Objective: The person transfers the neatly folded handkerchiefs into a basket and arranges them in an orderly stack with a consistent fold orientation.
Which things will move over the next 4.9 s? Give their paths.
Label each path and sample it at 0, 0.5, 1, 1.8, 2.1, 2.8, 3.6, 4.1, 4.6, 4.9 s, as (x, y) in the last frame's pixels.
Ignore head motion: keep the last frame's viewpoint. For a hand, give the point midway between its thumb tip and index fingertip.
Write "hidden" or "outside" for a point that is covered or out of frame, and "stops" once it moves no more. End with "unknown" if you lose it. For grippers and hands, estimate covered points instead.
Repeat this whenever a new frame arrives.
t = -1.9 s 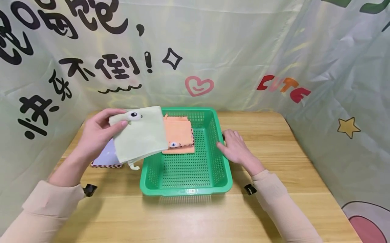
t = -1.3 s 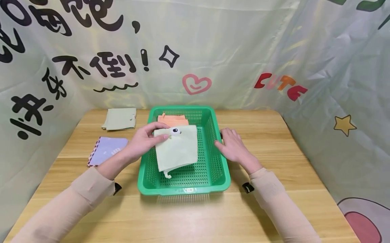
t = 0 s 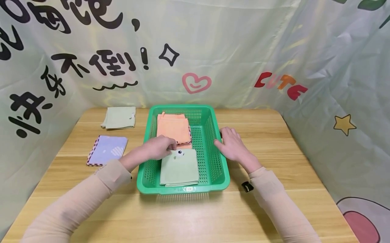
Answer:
pale green handkerchief with cartoon eye: (180, 167) (179, 169) (173, 172) stops
left hand: (176, 153) (178, 154) (180, 148) (107, 129) (85, 135) (94, 141) (105, 145) (106, 146) (106, 143) (107, 142)

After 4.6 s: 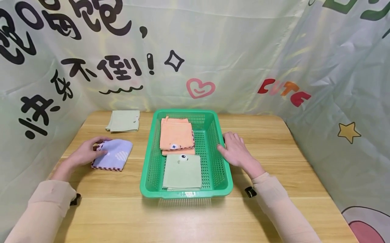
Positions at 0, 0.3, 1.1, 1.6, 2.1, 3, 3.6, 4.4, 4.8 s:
lavender handkerchief with striped trim: (113, 155) (113, 154) (110, 146) (112, 136) (131, 130) (177, 145) (189, 163) (186, 168) (183, 169)
left hand: (111, 146) (111, 145) (103, 138) (103, 129) (123, 122) (174, 133) (187, 152) (184, 161) (177, 163)

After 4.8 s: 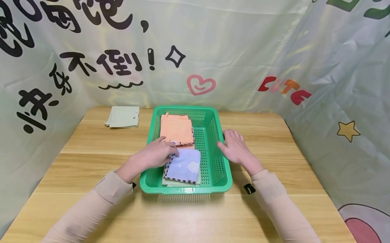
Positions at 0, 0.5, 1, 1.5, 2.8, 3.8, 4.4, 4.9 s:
plain pale green handkerchief: (123, 117) (123, 117) (123, 117) (123, 117) (123, 117) (122, 118) (119, 125) (117, 127)
left hand: (177, 160) (177, 158) (166, 136) (133, 118) (111, 118) (113, 122) (110, 126) (110, 126)

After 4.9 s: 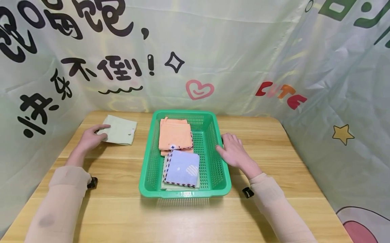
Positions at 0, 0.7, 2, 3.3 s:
plain pale green handkerchief: (118, 130) (117, 128) (147, 123) (185, 169)
left hand: (110, 130) (108, 125) (137, 123) (180, 159)

